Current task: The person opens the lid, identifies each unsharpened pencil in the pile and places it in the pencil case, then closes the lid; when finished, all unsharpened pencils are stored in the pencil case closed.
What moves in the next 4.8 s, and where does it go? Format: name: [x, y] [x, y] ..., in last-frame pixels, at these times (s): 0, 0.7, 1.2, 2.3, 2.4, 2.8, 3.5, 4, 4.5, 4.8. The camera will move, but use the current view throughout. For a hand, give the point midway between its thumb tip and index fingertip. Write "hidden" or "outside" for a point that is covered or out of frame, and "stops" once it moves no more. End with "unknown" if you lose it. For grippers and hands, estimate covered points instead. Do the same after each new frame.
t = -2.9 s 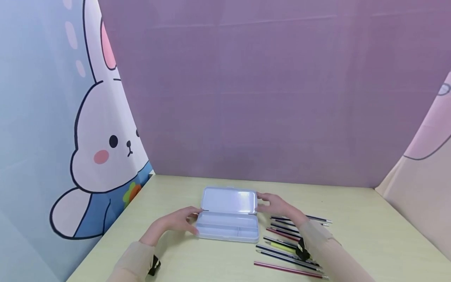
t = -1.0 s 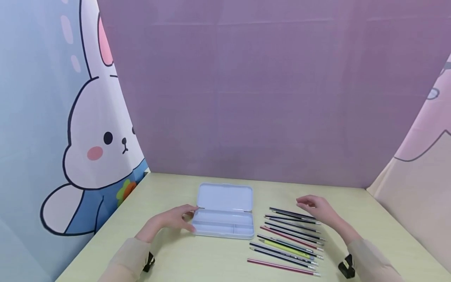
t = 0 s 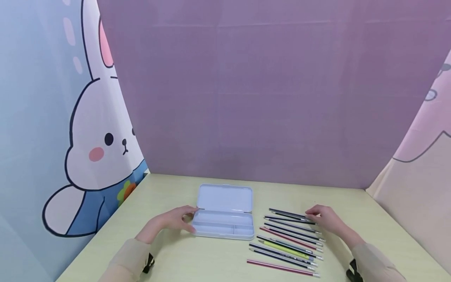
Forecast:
dark unsharpened pencil: [295, 215] [294, 214] [295, 211] [275, 198] [271, 198] [257, 199] [234, 204] [225, 209] [223, 215] [222, 215]
right hand: [306, 216] [309, 220] [311, 217] [291, 204] [288, 203] [273, 205] [251, 207] [241, 210] [237, 216] [235, 217]

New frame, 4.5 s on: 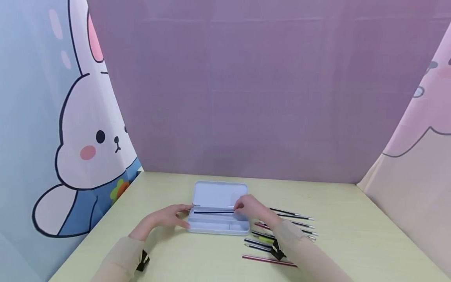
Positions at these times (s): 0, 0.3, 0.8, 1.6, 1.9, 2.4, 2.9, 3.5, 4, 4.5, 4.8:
dark unsharpened pencil: [286, 216] [286, 216] [286, 216] [286, 216] [286, 216] [286, 216] [286, 216] [286, 216] [286, 217] [285, 213] [282, 207]
right hand: [233, 213] [231, 213] [234, 212] [257, 201] [268, 201] [283, 207] [293, 214] [294, 219] [297, 221] [296, 218] [295, 212]

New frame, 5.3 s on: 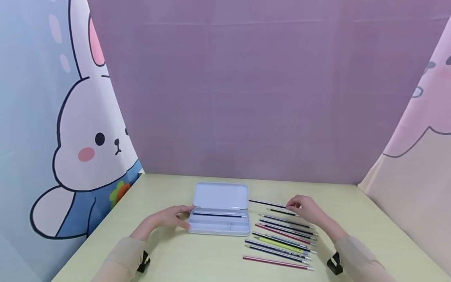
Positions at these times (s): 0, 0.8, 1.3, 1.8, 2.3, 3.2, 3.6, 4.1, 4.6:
dark unsharpened pencil: [272, 205] [245, 202] [228, 204] [217, 210] [216, 218] [219, 218] stops
right hand: [286, 209] [259, 205] [243, 206] [232, 212] [227, 218] [228, 217] [232, 211] [245, 206] [261, 209]

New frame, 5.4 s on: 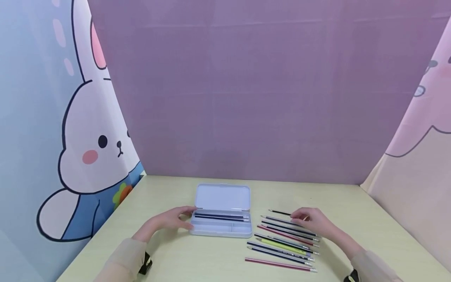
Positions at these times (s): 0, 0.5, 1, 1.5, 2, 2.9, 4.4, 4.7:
dark unsharpened pencil: [290, 229] [290, 229] [289, 228] [289, 227] [289, 226] [274, 211] [232, 207] [224, 209]
right hand: [290, 220] [296, 226] [297, 231] [299, 233] [302, 230] [287, 215] [246, 209] [238, 211]

